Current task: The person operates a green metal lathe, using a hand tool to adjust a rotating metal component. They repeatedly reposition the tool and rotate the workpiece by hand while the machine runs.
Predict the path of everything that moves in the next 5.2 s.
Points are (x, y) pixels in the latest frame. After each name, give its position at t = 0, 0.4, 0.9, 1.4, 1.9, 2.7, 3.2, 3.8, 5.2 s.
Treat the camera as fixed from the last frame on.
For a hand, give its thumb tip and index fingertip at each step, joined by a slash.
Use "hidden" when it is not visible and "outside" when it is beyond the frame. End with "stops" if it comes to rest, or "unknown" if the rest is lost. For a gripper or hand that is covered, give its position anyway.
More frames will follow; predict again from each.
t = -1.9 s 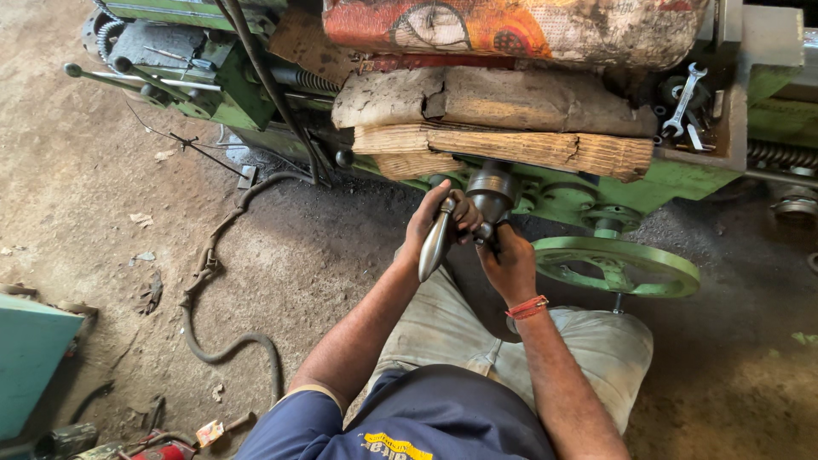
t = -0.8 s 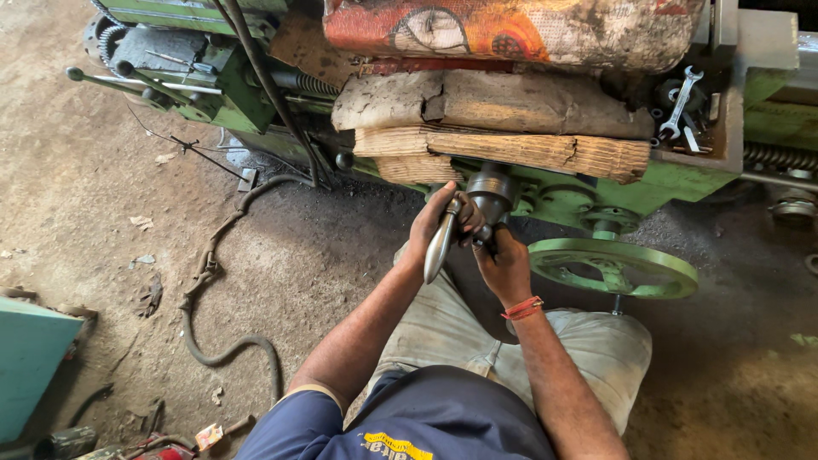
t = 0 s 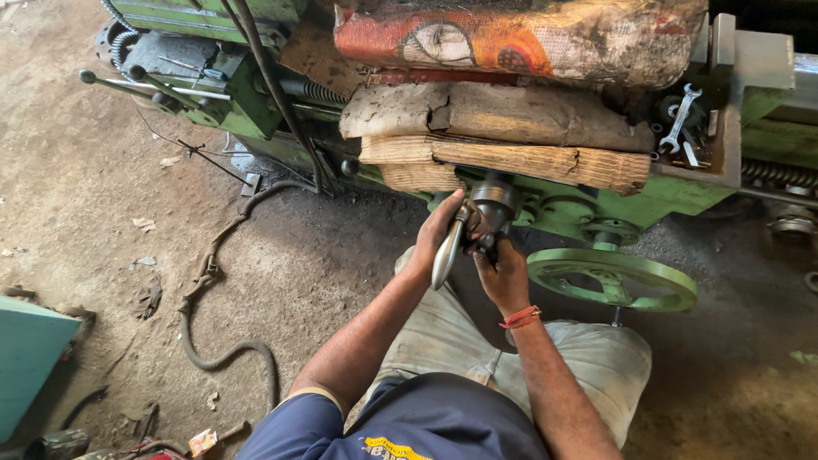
silver lathe crank handle: (455, 234) (455, 235) (457, 237) (459, 236) (462, 237) (477, 236) (489, 238) (491, 233) (460, 221)
left hand: (454, 191)/(466, 224) (454, 192)/(467, 226) (456, 192)/(470, 228) (459, 194)/(473, 228) (462, 197)/(475, 230) (472, 204)/(490, 224) (486, 204)/(490, 206) (491, 218)/(509, 231) (477, 206)/(487, 201)
right hand: (475, 250)/(488, 248) (474, 251)/(484, 244) (471, 252)/(482, 244) (472, 250)/(480, 246) (471, 250)/(478, 246) (498, 255)/(493, 246) (481, 227)/(507, 190) (483, 211)/(495, 229) (457, 199)/(465, 212)

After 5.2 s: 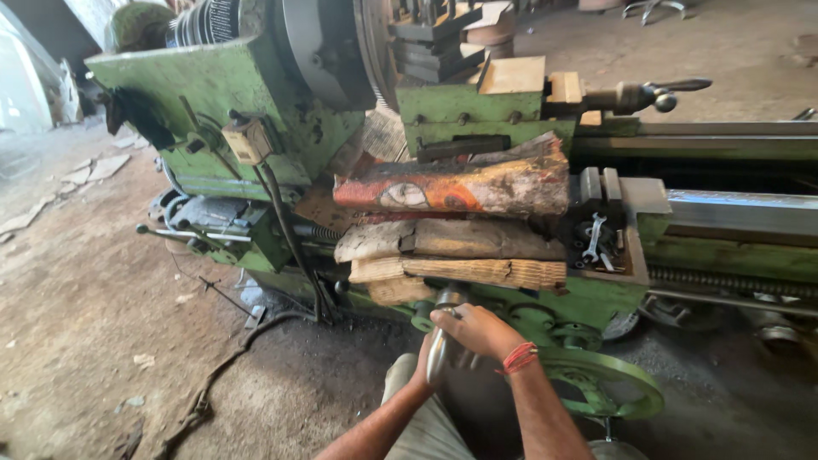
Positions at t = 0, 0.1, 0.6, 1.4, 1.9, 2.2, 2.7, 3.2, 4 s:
silver lathe crank handle: (442, 337) (445, 343) (485, 364) (482, 365) (485, 368) (485, 367) (487, 366) (490, 365) (493, 363)
left hand: (456, 322)/(466, 317) (452, 322)/(464, 321) (473, 342)/(487, 340) (464, 375)/(473, 342) (477, 378)/(478, 349) (480, 378)/(481, 350) (475, 368)/(479, 342) (477, 365)/(475, 349) (473, 364)/(468, 351)
right hand: (436, 315)/(448, 329) (441, 320)/(450, 337) (472, 335)/(480, 359) (468, 339)/(477, 362) (472, 339)/(474, 363) (473, 338)/(475, 362) (473, 338)/(474, 358) (477, 340)/(460, 351) (482, 338)/(459, 348)

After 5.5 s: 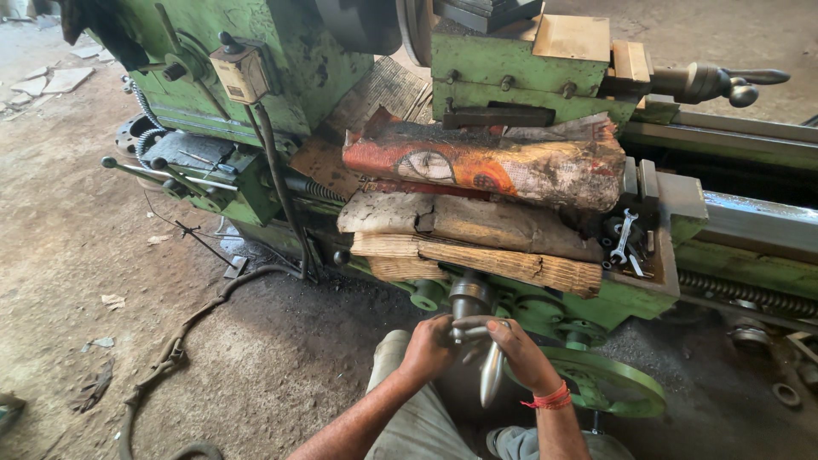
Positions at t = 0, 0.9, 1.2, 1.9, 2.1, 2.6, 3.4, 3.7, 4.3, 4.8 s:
right hand: (491, 323)/(457, 327) (496, 325)/(459, 325) (497, 326)/(460, 326) (504, 329)/(462, 324) (506, 330)/(462, 325) (506, 330)/(464, 324) (508, 332)/(464, 324) (509, 332)/(466, 324) (501, 340)/(470, 326) (492, 341)/(468, 327)

